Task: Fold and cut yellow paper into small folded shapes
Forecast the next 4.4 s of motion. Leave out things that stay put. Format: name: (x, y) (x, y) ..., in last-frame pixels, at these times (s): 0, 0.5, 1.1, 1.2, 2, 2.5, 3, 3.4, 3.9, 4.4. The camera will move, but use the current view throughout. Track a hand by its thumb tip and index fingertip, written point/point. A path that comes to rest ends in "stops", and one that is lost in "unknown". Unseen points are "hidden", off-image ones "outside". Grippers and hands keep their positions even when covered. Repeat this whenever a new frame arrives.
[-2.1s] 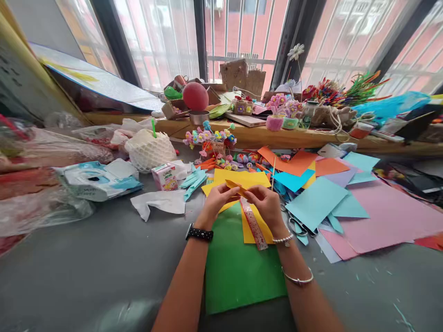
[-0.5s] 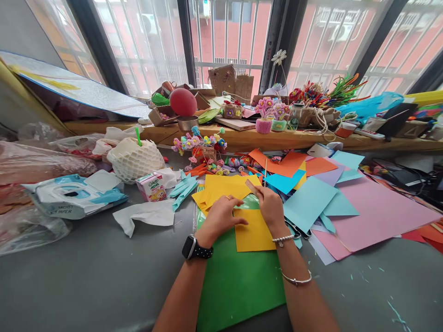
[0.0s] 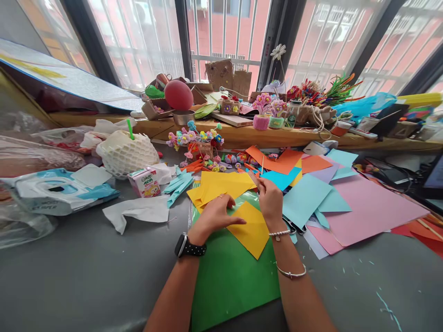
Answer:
pink patterned ruler: (255, 181) (254, 180) (248, 193) (248, 197) hidden hidden hidden hidden hidden hidden
yellow paper square: (249, 229) (251, 227) (257, 232) (256, 228) (243, 190) (247, 188) (240, 185) (229, 184) (250, 199) (247, 198)
left hand: (244, 222)/(234, 207) (252, 228)/(241, 204) (261, 240)/(253, 210) unknown
right hand: (262, 184)/(256, 178) (260, 185)/(255, 180) (259, 186)/(253, 182) (258, 186)/(253, 183) (251, 184)/(248, 184) (254, 181)/(252, 178) (248, 189)/(240, 176) (233, 200)/(231, 178) (251, 181)/(245, 182) (251, 182)/(245, 181)

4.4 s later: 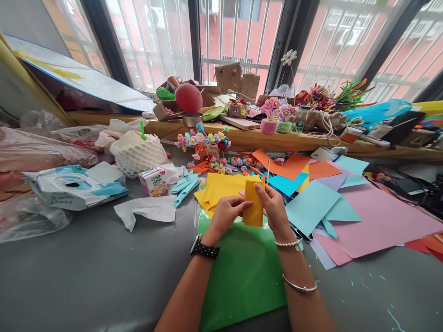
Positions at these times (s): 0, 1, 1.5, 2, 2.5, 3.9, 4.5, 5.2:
yellow paper square: (253, 203) (250, 202) (249, 202) (245, 197) (244, 190) (239, 208) stops
left hand: (254, 203)/(251, 210) (250, 201)/(249, 203) (247, 199)/(246, 202) (241, 196)/(240, 197) (242, 196)/(239, 198) (234, 200)/(235, 203) (238, 200)/(240, 203) (236, 198)/(238, 199)
right hand: (258, 187)/(252, 186) (254, 190)/(252, 191) (254, 191)/(253, 193) (250, 193)/(250, 196) (250, 193)/(249, 197) (252, 198)/(249, 201) (248, 198)/(244, 200) (245, 200)/(241, 200)

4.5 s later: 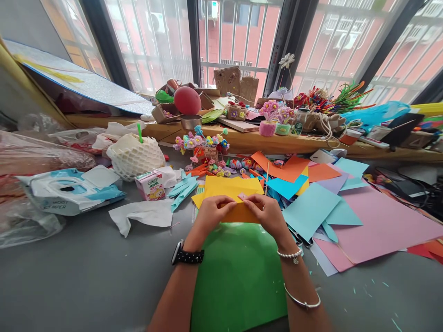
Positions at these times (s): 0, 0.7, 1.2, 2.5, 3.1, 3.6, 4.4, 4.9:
yellow paper square: (239, 213) (238, 212) (239, 213) (238, 211) (239, 211) (237, 210) (243, 209) (249, 218)
left hand: (236, 204)/(238, 207) (234, 202)/(236, 203) (234, 204)/(236, 205) (233, 199)/(234, 201) (234, 199)/(235, 200) (233, 198)/(234, 200) (237, 198)/(237, 200) (249, 210)/(252, 208)
right hand: (246, 202)/(243, 203) (243, 204)/(240, 204) (243, 205)/(239, 204) (244, 199)/(241, 198) (244, 201)/(241, 202) (243, 200)/(240, 199) (249, 195)/(247, 196) (250, 194)/(241, 191)

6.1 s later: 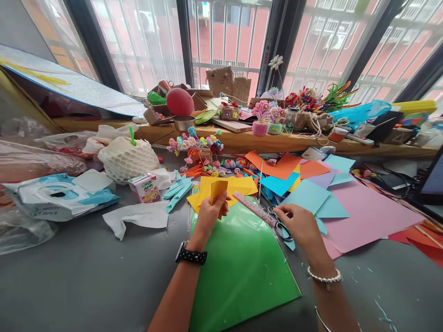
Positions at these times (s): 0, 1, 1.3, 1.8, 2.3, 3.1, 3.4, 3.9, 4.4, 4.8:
yellow paper square: (219, 196) (211, 193) (212, 193) (227, 198) (230, 207) (230, 192) (218, 188) (204, 187) stops
small metal scissors: (276, 217) (264, 210) (259, 204) (260, 191) (259, 189) (258, 190) (247, 193) (235, 201) (225, 210) (225, 207)
left hand: (228, 193)/(230, 200) (218, 189)/(223, 195) (220, 189)/(224, 196) (233, 197)/(235, 206) (240, 203)/(242, 213) (226, 197)/(227, 195) (232, 196)/(234, 198) (221, 192)/(224, 197) (218, 191)/(221, 199) (219, 191)/(223, 201)
right hand: (277, 208)/(274, 212) (270, 210)/(272, 208) (263, 206)/(265, 205) (260, 192)/(264, 199) (254, 189)/(256, 199) (249, 192)/(254, 202) (239, 193)/(244, 204) (229, 202)/(227, 217) (220, 216)/(219, 231) (220, 215)/(221, 230)

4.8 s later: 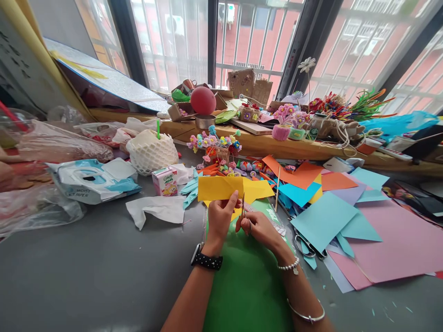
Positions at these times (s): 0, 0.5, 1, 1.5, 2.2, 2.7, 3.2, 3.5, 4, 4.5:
yellow paper square: (221, 188) (220, 189) (221, 188) (222, 188) (221, 188) (234, 193) stops
small metal scissors: (244, 211) (243, 212) (245, 213) (246, 214) (254, 203) (270, 198) (268, 197) stops
left hand: (239, 193)/(241, 204) (237, 193)/(240, 203) (239, 193)/(241, 203) (239, 195)/(241, 205) (238, 195)/(240, 205) (251, 203)/(250, 214) (248, 200)/(248, 212) (249, 202)/(249, 216) (248, 200)/(248, 212) (248, 199)/(247, 207)
right hand: (241, 219)/(236, 234) (243, 219)/(236, 235) (244, 220)/(241, 237) (244, 221)/(240, 238) (249, 208)/(242, 222) (255, 201)/(254, 204) (253, 202)/(254, 208) (253, 201)/(254, 209) (254, 201)/(252, 205) (256, 199)/(254, 202)

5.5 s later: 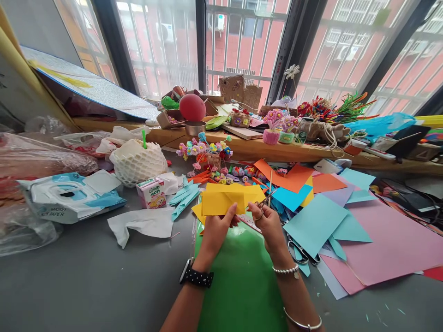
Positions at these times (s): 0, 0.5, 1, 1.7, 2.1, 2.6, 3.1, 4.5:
yellow paper square: (223, 203) (211, 198) (213, 200) (214, 200) (212, 199) (213, 200) (211, 201) (220, 203)
small metal scissors: (260, 208) (238, 225) (240, 225) (242, 222) (242, 224) (242, 223) (242, 224) (263, 205)
left hand: (238, 205)/(238, 218) (228, 199)/(228, 209) (228, 201)/(227, 203) (230, 202)/(228, 202) (228, 201)/(226, 201) (229, 201)/(229, 206) (228, 201)/(227, 209) (240, 208)/(239, 215)
right hand: (250, 205)/(248, 213) (235, 235)/(237, 250) (240, 236)/(241, 250) (241, 233)/(245, 248) (242, 237)/(248, 246) (239, 236)/(247, 246) (241, 236)/(245, 247) (246, 210)/(245, 213)

